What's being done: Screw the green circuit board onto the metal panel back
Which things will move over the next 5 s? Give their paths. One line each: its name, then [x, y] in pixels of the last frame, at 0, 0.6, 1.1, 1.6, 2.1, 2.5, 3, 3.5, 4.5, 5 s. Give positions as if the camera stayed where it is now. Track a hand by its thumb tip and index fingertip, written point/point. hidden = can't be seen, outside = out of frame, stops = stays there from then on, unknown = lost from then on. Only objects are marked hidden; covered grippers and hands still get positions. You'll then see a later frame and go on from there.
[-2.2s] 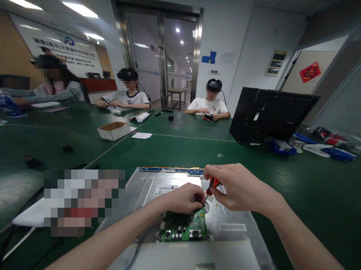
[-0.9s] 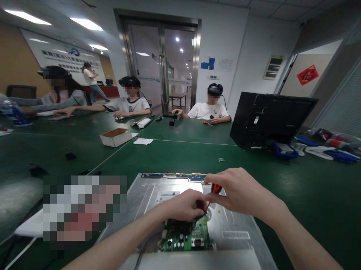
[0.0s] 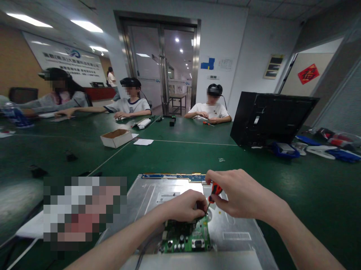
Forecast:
right hand: [215, 197]/[208, 188] [210, 193]/[211, 190] [210, 192]/[212, 190] [212, 192]/[211, 189] [213, 193]/[210, 189] [212, 194]/[211, 190] [214, 196]/[210, 190] [209, 195]/[210, 189] [208, 193]/[212, 190] [212, 195]/[210, 190]

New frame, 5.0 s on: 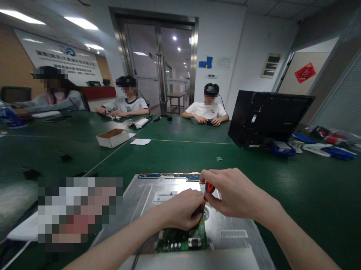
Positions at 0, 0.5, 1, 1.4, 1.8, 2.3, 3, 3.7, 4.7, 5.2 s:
orange and black screwdriver: [208, 194] [208, 194] [209, 193] [209, 192] [209, 192] [208, 192] [208, 192] [209, 191] [214, 184] [233, 195]
left hand: [198, 216]/[201, 213] [198, 215]/[200, 214] [199, 214]/[200, 214] [199, 213]/[199, 214] [198, 214]/[199, 215] [201, 213]/[200, 214] [200, 213]/[200, 214] [198, 213]/[200, 214] [193, 200]/[198, 200] [173, 192]/[174, 191]
right hand: [209, 194]/[207, 189] [208, 197]/[206, 190] [207, 195]/[208, 189] [205, 193]/[207, 189] [206, 192]/[208, 189] [208, 190]/[206, 186] [209, 192]/[206, 187] [208, 191]/[207, 188] [215, 181]/[217, 176] [240, 199]/[238, 197]

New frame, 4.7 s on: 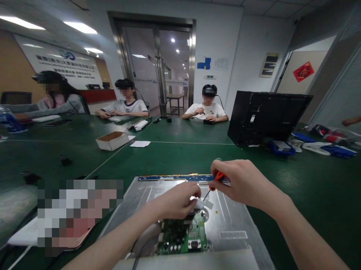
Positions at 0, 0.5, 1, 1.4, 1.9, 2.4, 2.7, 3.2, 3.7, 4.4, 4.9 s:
orange and black screwdriver: [213, 185] [233, 196] [242, 225] [240, 230] [240, 230] [236, 223] [229, 216] [221, 197] [218, 204] [222, 204] [227, 211]
left hand: [193, 202]/[198, 201] [172, 194]/[173, 193] [180, 211]/[184, 214] [203, 256]/[210, 247] [204, 246]/[209, 247] [206, 245]/[211, 249] [204, 242]/[211, 248] [202, 241]/[208, 249] [204, 235]/[210, 244] [202, 245]/[210, 246] [201, 245]/[208, 249]
right hand: [213, 183]/[216, 177] [239, 200]/[237, 198] [248, 234]/[242, 229] [246, 241]/[242, 233] [245, 240]/[241, 235] [243, 232]/[242, 227] [236, 223]/[235, 219] [229, 204]/[228, 196] [225, 209]/[225, 201] [226, 206]/[235, 196] [230, 202]/[234, 199]

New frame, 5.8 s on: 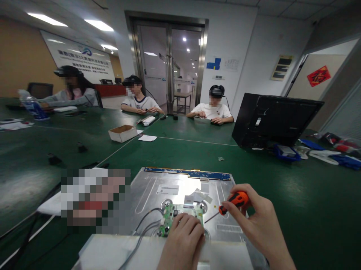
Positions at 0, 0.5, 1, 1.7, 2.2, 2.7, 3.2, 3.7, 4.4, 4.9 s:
orange and black screwdriver: [224, 209] [224, 211] [222, 214] [218, 216] [217, 216] [214, 215] [214, 215] stops
right hand: [224, 202]/[228, 198] [224, 202]/[229, 194] [220, 206]/[223, 195] [214, 210]/[216, 195] [213, 213]/[214, 196] [209, 217]/[210, 199] [209, 217]/[209, 200] [207, 217]/[208, 195] [213, 217]/[206, 195] [214, 215]/[207, 191]

